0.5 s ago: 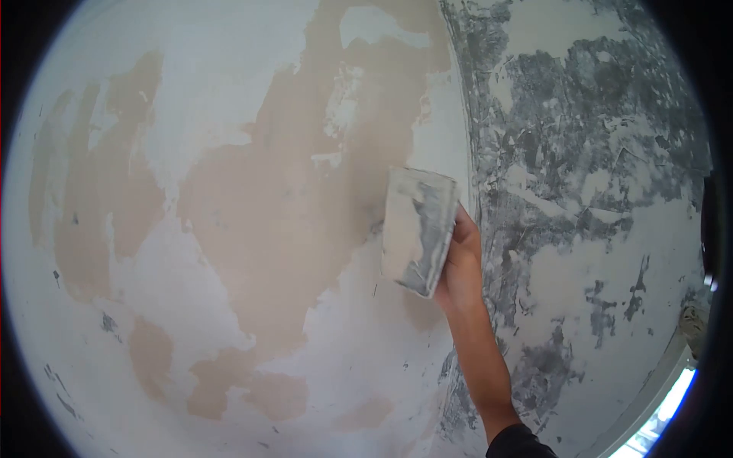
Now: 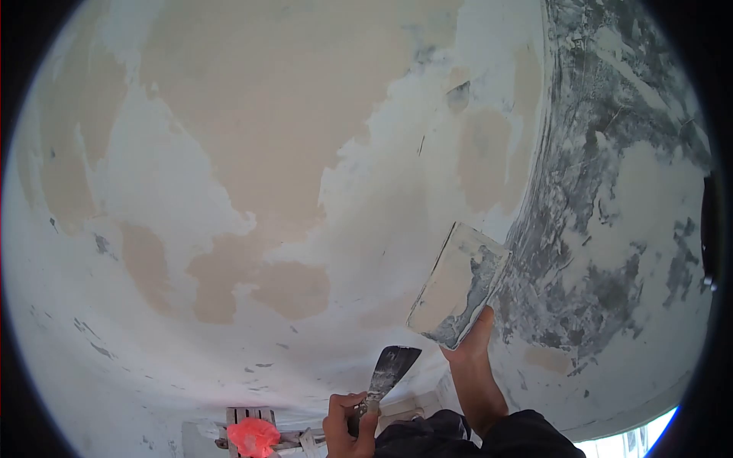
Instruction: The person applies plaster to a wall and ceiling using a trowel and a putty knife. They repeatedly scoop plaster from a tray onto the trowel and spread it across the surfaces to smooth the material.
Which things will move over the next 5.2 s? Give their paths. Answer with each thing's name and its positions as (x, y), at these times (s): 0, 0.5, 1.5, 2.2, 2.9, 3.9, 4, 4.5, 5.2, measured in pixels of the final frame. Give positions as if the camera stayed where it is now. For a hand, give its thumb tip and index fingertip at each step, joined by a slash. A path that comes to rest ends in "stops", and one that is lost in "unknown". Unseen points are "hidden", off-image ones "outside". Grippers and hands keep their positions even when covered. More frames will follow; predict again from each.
rectangular plastering trowel: (459, 285) (444, 296) (445, 308) (425, 334) (438, 308) (434, 315) (433, 317) (417, 353) (434, 341)
metal putty knife: (384, 379) (394, 371) (391, 370) (389, 355) (400, 365) (388, 354) (388, 352) (390, 338) (401, 352)
left hand: (374, 407)/(364, 400) (382, 399)/(379, 393) (375, 394)/(371, 394) (367, 383)/(361, 379) (384, 385)/(382, 387) (375, 374)/(373, 376) (375, 371)/(373, 373) (376, 365)/(368, 362) (374, 362)/(382, 353)
right hand: (480, 288)/(456, 267) (460, 304)/(437, 289) (459, 304)/(445, 287) (423, 331)/(424, 305) (450, 301)/(441, 283) (462, 296)/(434, 285) (459, 300)/(435, 286) (424, 346)/(423, 323) (449, 334)/(425, 329)

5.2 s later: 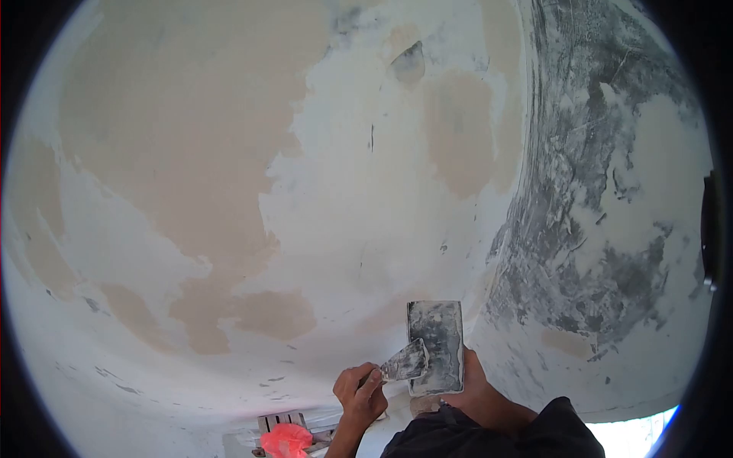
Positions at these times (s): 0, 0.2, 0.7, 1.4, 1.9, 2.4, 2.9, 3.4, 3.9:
rectangular plastering trowel: (435, 347) (439, 349) (498, 327) (517, 312) (540, 299) (533, 193) (515, 137) (485, 130) (476, 124)
metal putty knife: (399, 365) (390, 370) (382, 372) (389, 379) (398, 377) (384, 383) (390, 379) stops
left hand: (373, 376)/(376, 371) (360, 378)/(369, 374) (384, 391)/(377, 388) (392, 400)/(387, 397) (400, 399)/(395, 392) (387, 402)/(381, 399) (389, 397)/(384, 395) stops
right hand: (451, 337)/(424, 335) (450, 347)/(435, 337) (503, 338)/(494, 320) (519, 327)/(527, 301) (538, 319)/(554, 292) (545, 201)/(560, 182) (533, 140)/(552, 120) (504, 130)/(527, 109) (504, 131)/(525, 104)

